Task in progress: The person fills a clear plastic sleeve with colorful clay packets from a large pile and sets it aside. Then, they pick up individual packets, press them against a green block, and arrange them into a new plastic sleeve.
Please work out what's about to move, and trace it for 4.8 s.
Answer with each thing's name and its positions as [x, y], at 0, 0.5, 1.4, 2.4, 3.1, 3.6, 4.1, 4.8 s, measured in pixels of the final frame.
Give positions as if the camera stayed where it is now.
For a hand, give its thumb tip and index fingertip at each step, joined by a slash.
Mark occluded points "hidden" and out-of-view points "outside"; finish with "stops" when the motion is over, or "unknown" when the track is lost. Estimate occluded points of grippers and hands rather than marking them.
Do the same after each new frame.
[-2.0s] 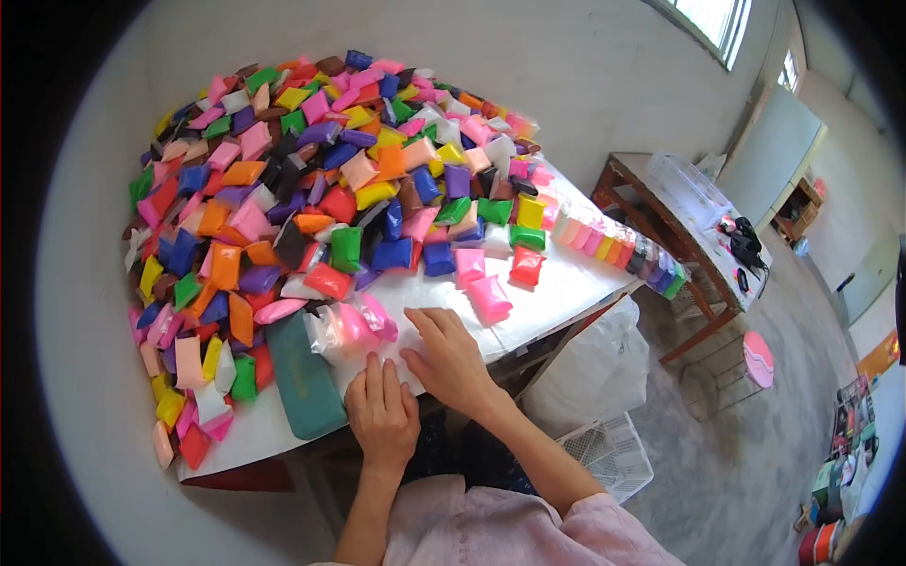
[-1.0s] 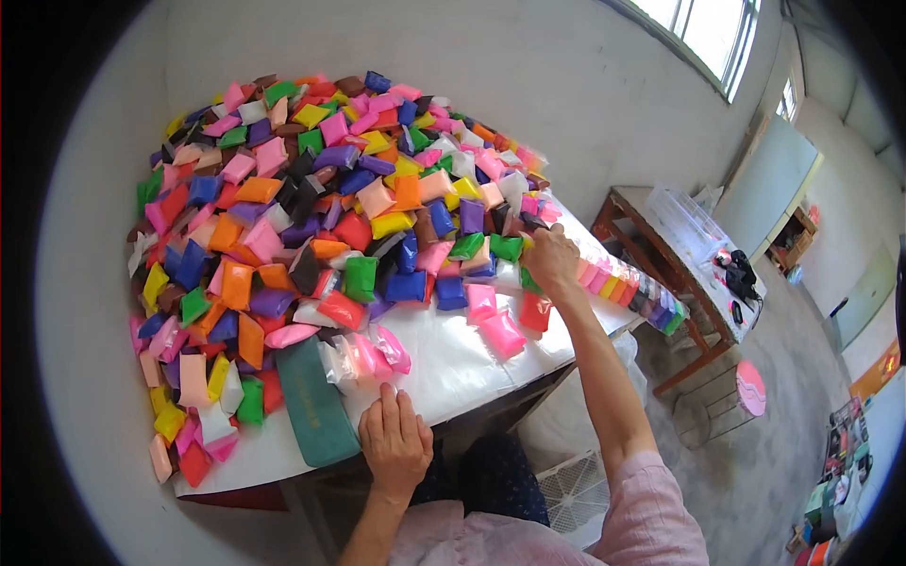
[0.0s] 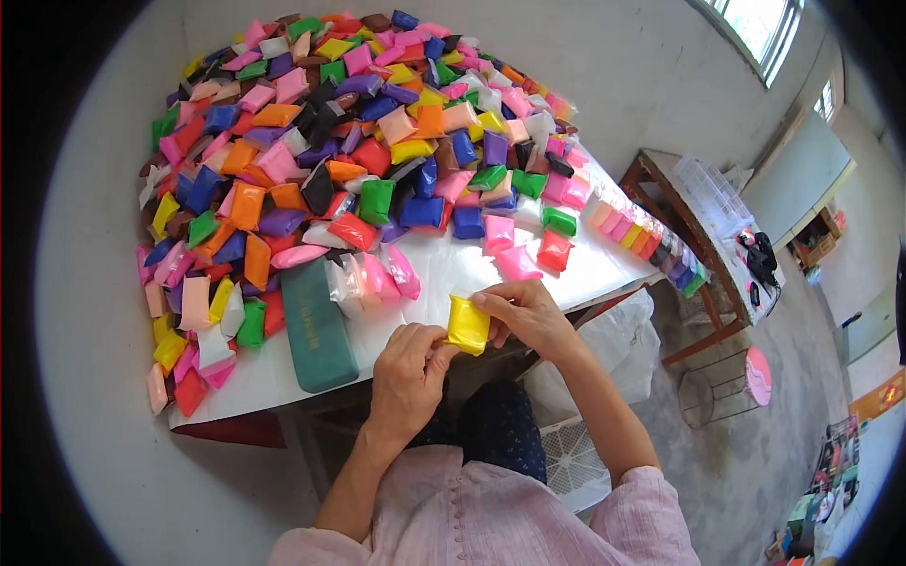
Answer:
yellow clay packet: [469, 325] [457, 317] [472, 326] [488, 311] [420, 261] stops
left hand: [454, 345]/[443, 337] [446, 334]/[440, 333] [455, 352]/[447, 357] [460, 337]/[452, 326] [423, 338]/[427, 323] [430, 342]/[428, 323] stops
right hand: [474, 294]/[468, 307] [488, 321]/[500, 316] [485, 351]/[500, 360] [505, 330]/[480, 313] [425, 292]/[419, 250] [428, 297]/[426, 248] [480, 220]/[481, 204] [463, 149]/[468, 137]

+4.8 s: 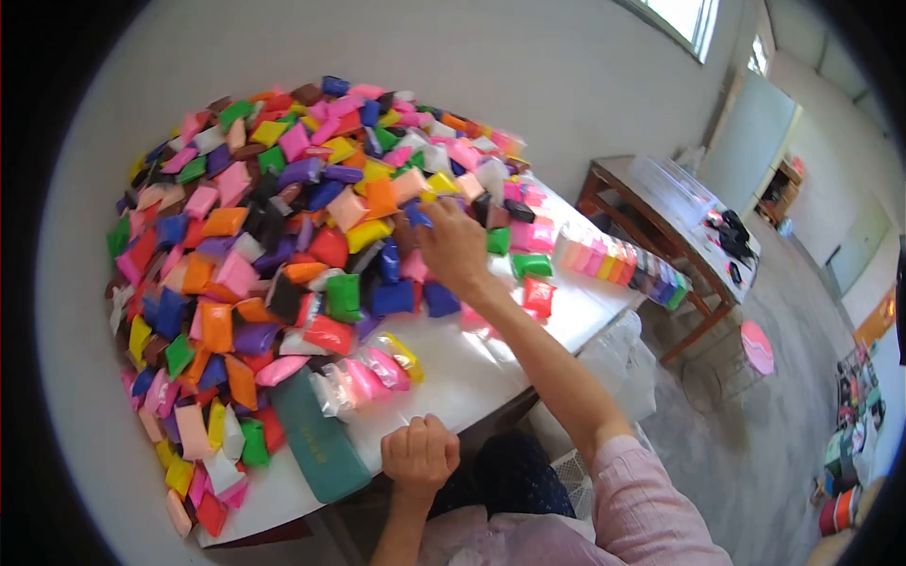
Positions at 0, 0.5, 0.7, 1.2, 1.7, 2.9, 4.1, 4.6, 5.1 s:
orange clay packet: [381, 198] [381, 198] [381, 198] [381, 198] [381, 198] [413, 235] [466, 397] [466, 401] [459, 395]
left hand: [433, 428]/[431, 417] [432, 426]/[430, 416] [432, 425]/[431, 418] [430, 431]/[432, 422] [438, 429]/[431, 420] [442, 432]/[434, 419] [463, 426]/[453, 419] [461, 427]/[451, 425] [455, 424]/[446, 419]
right hand: [419, 225]/[422, 210] [431, 326]/[431, 312] [445, 353]/[445, 338] [443, 359]/[445, 347] [435, 313]/[435, 307] [415, 249]/[414, 221] [484, 426]/[493, 413] [484, 425]/[500, 423] [476, 421]/[493, 416]

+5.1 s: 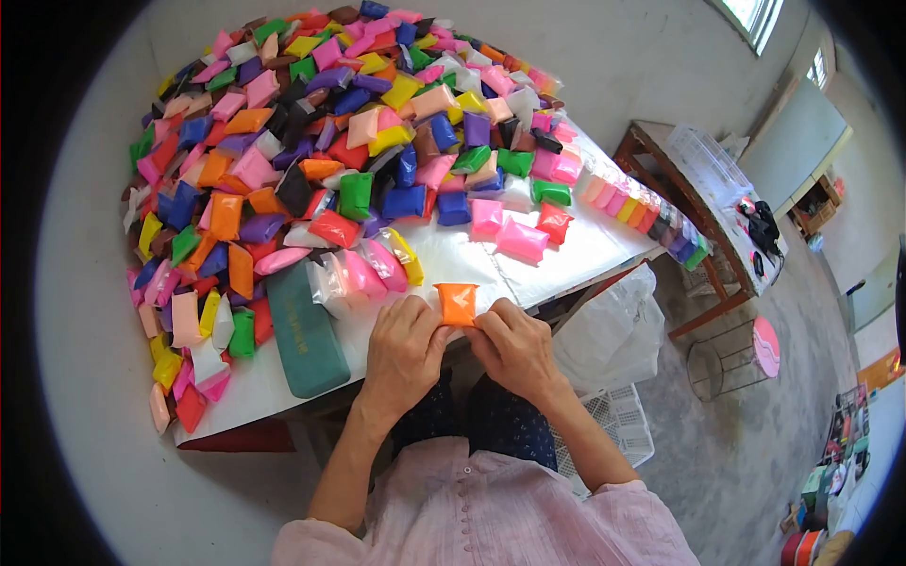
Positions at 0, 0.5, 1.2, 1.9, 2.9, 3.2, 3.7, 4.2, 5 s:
orange clay packet: [456, 304] [452, 316] [459, 342] [455, 308] [474, 317] [474, 288] [423, 245] stops
left hand: [445, 331]/[437, 323] [429, 350]/[430, 338] [427, 365]/[430, 352] [441, 337]/[437, 327] [450, 351]/[448, 339] [450, 329]/[445, 318] [426, 324]/[421, 315] [428, 325]/[423, 317] [425, 331]/[421, 330]
right hand: [468, 332]/[486, 329] [470, 342]/[480, 345] [467, 319]/[471, 314] [465, 334]/[479, 333] [464, 331]/[487, 314] [459, 303]/[481, 266] [433, 265]/[416, 224] [433, 267]/[425, 232] [442, 276]/[437, 230]

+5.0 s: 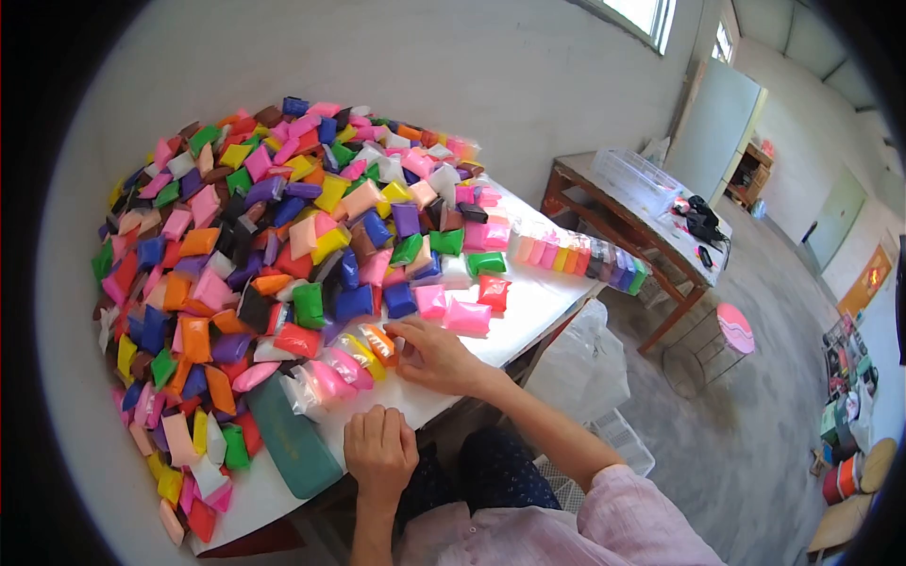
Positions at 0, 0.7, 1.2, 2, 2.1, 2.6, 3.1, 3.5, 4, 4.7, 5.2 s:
red clay packet: [279, 318] [279, 318] [279, 318] [279, 318] [285, 315] [319, 299] [362, 280] [435, 382] [428, 397] [425, 397] [436, 405]
left hand: [399, 420]/[395, 419] [395, 427]/[394, 420] [396, 423]/[392, 416] [397, 421]/[391, 414] [397, 422]/[391, 415] [399, 419]/[394, 416] [394, 424]/[382, 406] [421, 417]/[403, 399] [423, 416]/[414, 418] [424, 424]/[417, 427] [430, 436]/[425, 433]
right hand: [403, 366]/[388, 326] [415, 358]/[393, 325] [399, 255]/[396, 248] [289, 314]/[275, 306] [282, 318]/[276, 313] [277, 319]/[270, 312] [371, 252]/[364, 251] [437, 351]/[434, 349] [456, 382]/[463, 378] [448, 413]/[462, 414] [456, 424]/[466, 426]

